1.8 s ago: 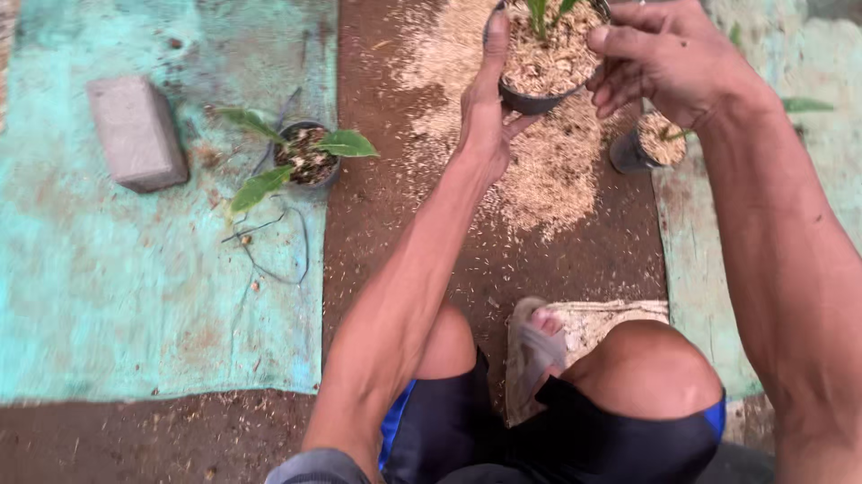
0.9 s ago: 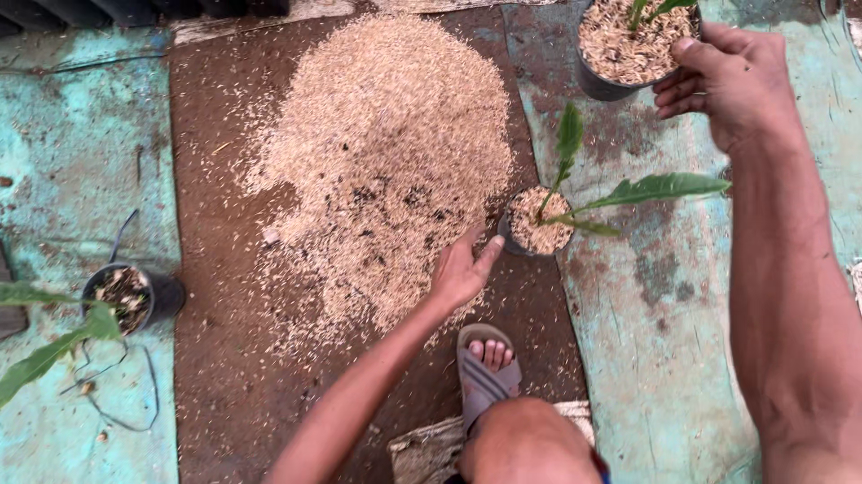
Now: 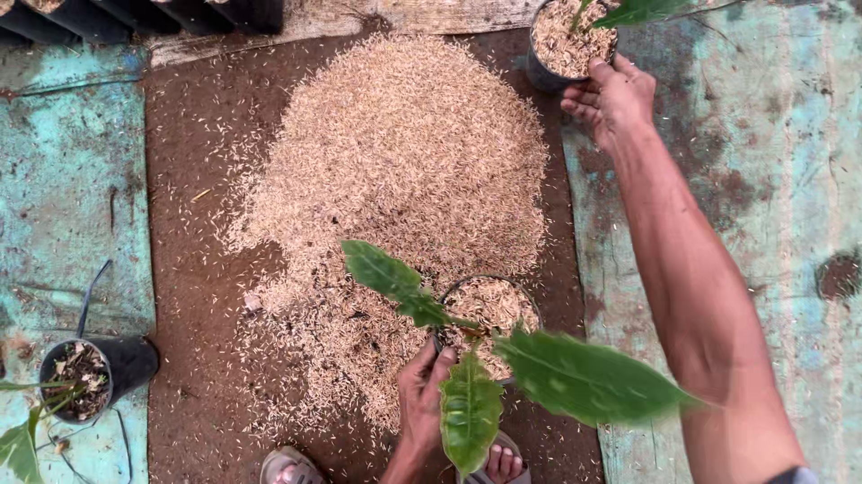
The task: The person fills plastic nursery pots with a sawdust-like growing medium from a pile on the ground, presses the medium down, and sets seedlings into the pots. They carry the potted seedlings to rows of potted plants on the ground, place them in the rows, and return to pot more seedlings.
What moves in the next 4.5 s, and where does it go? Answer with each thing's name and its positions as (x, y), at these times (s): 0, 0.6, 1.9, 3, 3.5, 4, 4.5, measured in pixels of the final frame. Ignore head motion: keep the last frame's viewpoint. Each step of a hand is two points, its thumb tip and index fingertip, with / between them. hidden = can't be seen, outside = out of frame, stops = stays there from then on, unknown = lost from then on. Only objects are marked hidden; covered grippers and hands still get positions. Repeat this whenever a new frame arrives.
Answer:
black pot with seedling and husk topping: (571, 43) (555, 51) stops
black pot with long-leafed seedling and husk topping: (488, 327) (556, 236) (575, 125) stops
black pot with three-leaf seedling: (94, 375) (94, 375) (94, 375) (94, 375) (102, 341) (242, 371) (270, 345)
left hand: (448, 352)/(460, 344) (509, 270)/(514, 260) (515, 324)/(501, 313) (187, 334)/(202, 325) (165, 294)/(144, 284) (278, 320)/(294, 288) (294, 309)/(305, 294)
right hand: (594, 54)/(589, 44) (621, 236)/(604, 219) (519, 277)/(520, 267) (394, 320)/(395, 286) (427, 351)/(408, 318) (362, 309)/(363, 292) (358, 296)/(353, 271)

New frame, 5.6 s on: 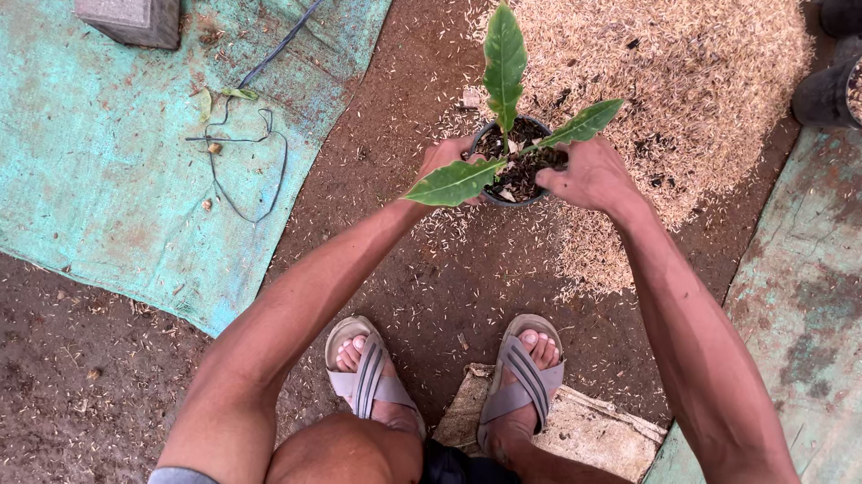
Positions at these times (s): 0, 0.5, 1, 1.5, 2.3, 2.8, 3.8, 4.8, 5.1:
black pot with three-leaf seedling: (513, 161) (514, 158) (514, 157) (514, 159) (516, 157) (517, 160) (535, 160) stops
left hand: (488, 152)/(490, 131) (489, 151)/(496, 141) (493, 153)/(490, 137) (499, 151)/(492, 136) (487, 132)/(489, 112) (491, 143)/(497, 126) (503, 145)/(546, 101) (509, 131)/(511, 98) (500, 108)/(516, 118)
right hand: (541, 178)/(548, 144) (516, 211)/(501, 181) (523, 187)/(509, 177) (554, 190)/(538, 186) (547, 149)/(521, 122) (548, 143)/(519, 125) (571, 159)/(572, 161) (592, 129)/(597, 114) (646, 150)/(637, 136)

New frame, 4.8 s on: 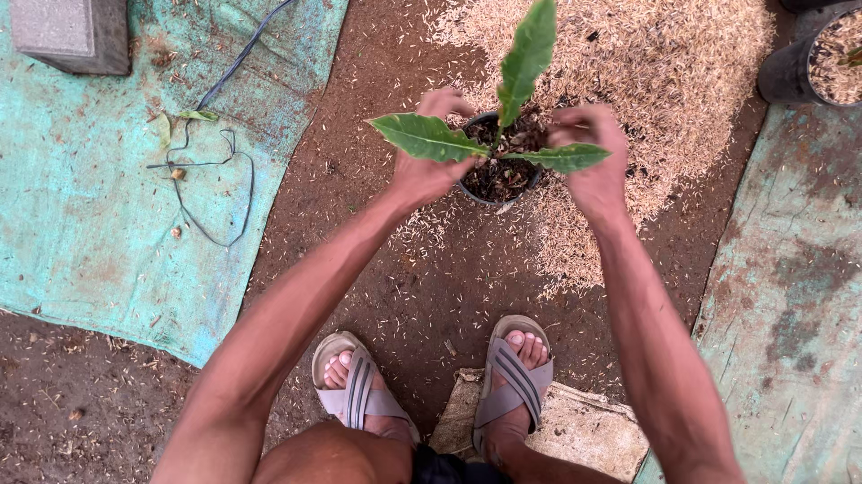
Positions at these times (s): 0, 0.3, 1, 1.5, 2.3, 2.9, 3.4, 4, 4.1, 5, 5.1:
left hand: (476, 132)/(475, 99) (465, 110)/(483, 117) (453, 124)/(475, 114) (467, 151)/(473, 127) (469, 162)/(463, 160) (461, 154)/(451, 120) (463, 169)/(463, 127) (469, 168)/(468, 139) (470, 168)/(470, 141) (466, 166)/(465, 140) (455, 160)/(455, 141)
right hand: (559, 124)/(563, 108) (615, 141)/(606, 127) (609, 129)/(599, 113) (525, 160)/(532, 121) (594, 137)/(598, 128) (559, 125)/(543, 134) (534, 149)/(529, 133) (512, 190)/(534, 158) (508, 184)/(535, 154) (590, 161)/(600, 150) (614, 149)/(631, 124)

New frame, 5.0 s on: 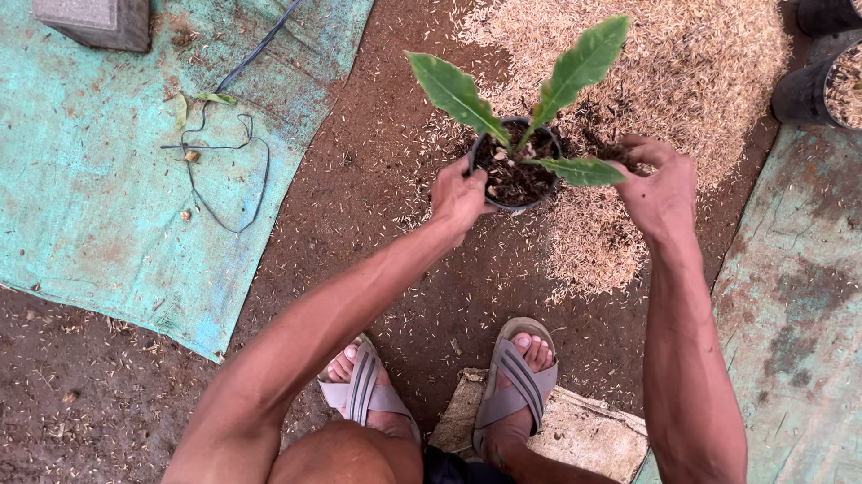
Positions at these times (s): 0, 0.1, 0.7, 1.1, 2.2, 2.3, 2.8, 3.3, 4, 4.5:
black pot with three-leaf seedling: (515, 165) (505, 153) (420, 57) (412, 63) (493, 177) (486, 184) (496, 183) stops
left hand: (482, 167)/(481, 141) (472, 160)/(471, 141) (374, 94)/(391, 65) (370, 96)/(387, 81) (455, 191)/(460, 164) (448, 197)/(450, 171) (498, 208)/(476, 127) (515, 177)/(505, 150) (507, 173)/(489, 149) (506, 166)/(482, 145)
right hand: (605, 169)/(614, 159) (629, 159)/(647, 135) (332, 209)/(333, 196) (503, 147)/(538, 110) (604, 164)/(632, 115) (632, 147)/(646, 123) (633, 102)/(658, 88) (566, 157)/(583, 113) (668, 160)/(667, 168) (547, 162)/(563, 127)

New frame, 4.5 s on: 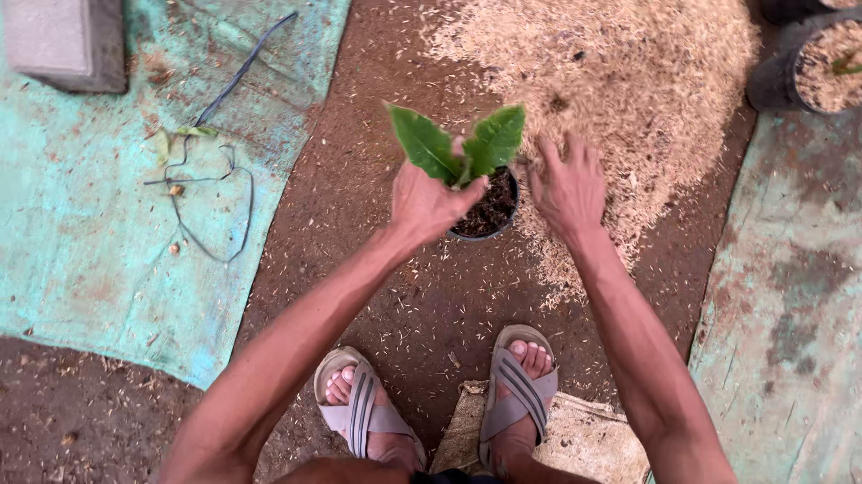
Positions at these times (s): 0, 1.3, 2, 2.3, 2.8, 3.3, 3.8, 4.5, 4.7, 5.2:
black pot with three-leaf seedling: (481, 199) (481, 199) (481, 199) (481, 199) (481, 199) (481, 199) (481, 199) (482, 177) stops
left hand: (487, 176)/(462, 157) (498, 171)/(476, 169) (500, 171)/(476, 166) (496, 179)/(481, 162) (509, 171)/(479, 166) (472, 224)/(458, 166) (470, 221)/(462, 159) (459, 174)/(444, 145) (460, 168)/(448, 143) (459, 167)/(453, 146)
right hand: (530, 168)/(543, 133) (524, 228)/(510, 212) (493, 252)/(469, 228) (561, 184)/(556, 165) (518, 175)/(506, 166) (485, 233)/(505, 166) (490, 217)/(512, 150) (508, 197)/(516, 164) (511, 192)/(511, 156) (495, 181)/(516, 123)

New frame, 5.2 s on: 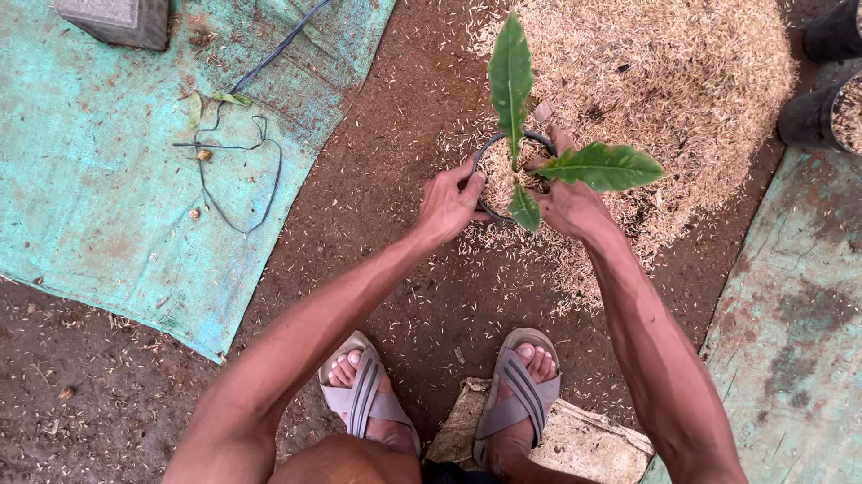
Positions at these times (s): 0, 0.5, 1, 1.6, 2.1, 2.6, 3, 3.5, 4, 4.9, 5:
left hand: (490, 164)/(484, 143) (496, 153)/(490, 159) (520, 197)/(499, 112) (545, 176)/(531, 165) (526, 184)/(518, 155) (555, 197)/(536, 113) (515, 212)/(504, 138) (504, 229)/(504, 165) (496, 223)/(504, 172) (521, 193)/(516, 134) (518, 201)/(515, 144)
right hand: (521, 183)/(548, 128) (512, 200)/(543, 114) (574, 154)/(578, 146) (659, 134)/(634, 150) (598, 126)/(588, 119) (534, 160)/(514, 137) (527, 209)/(543, 162) (518, 232)/(540, 195) (524, 221)/(532, 201) (525, 189)/(547, 131) (522, 195)/(536, 150)

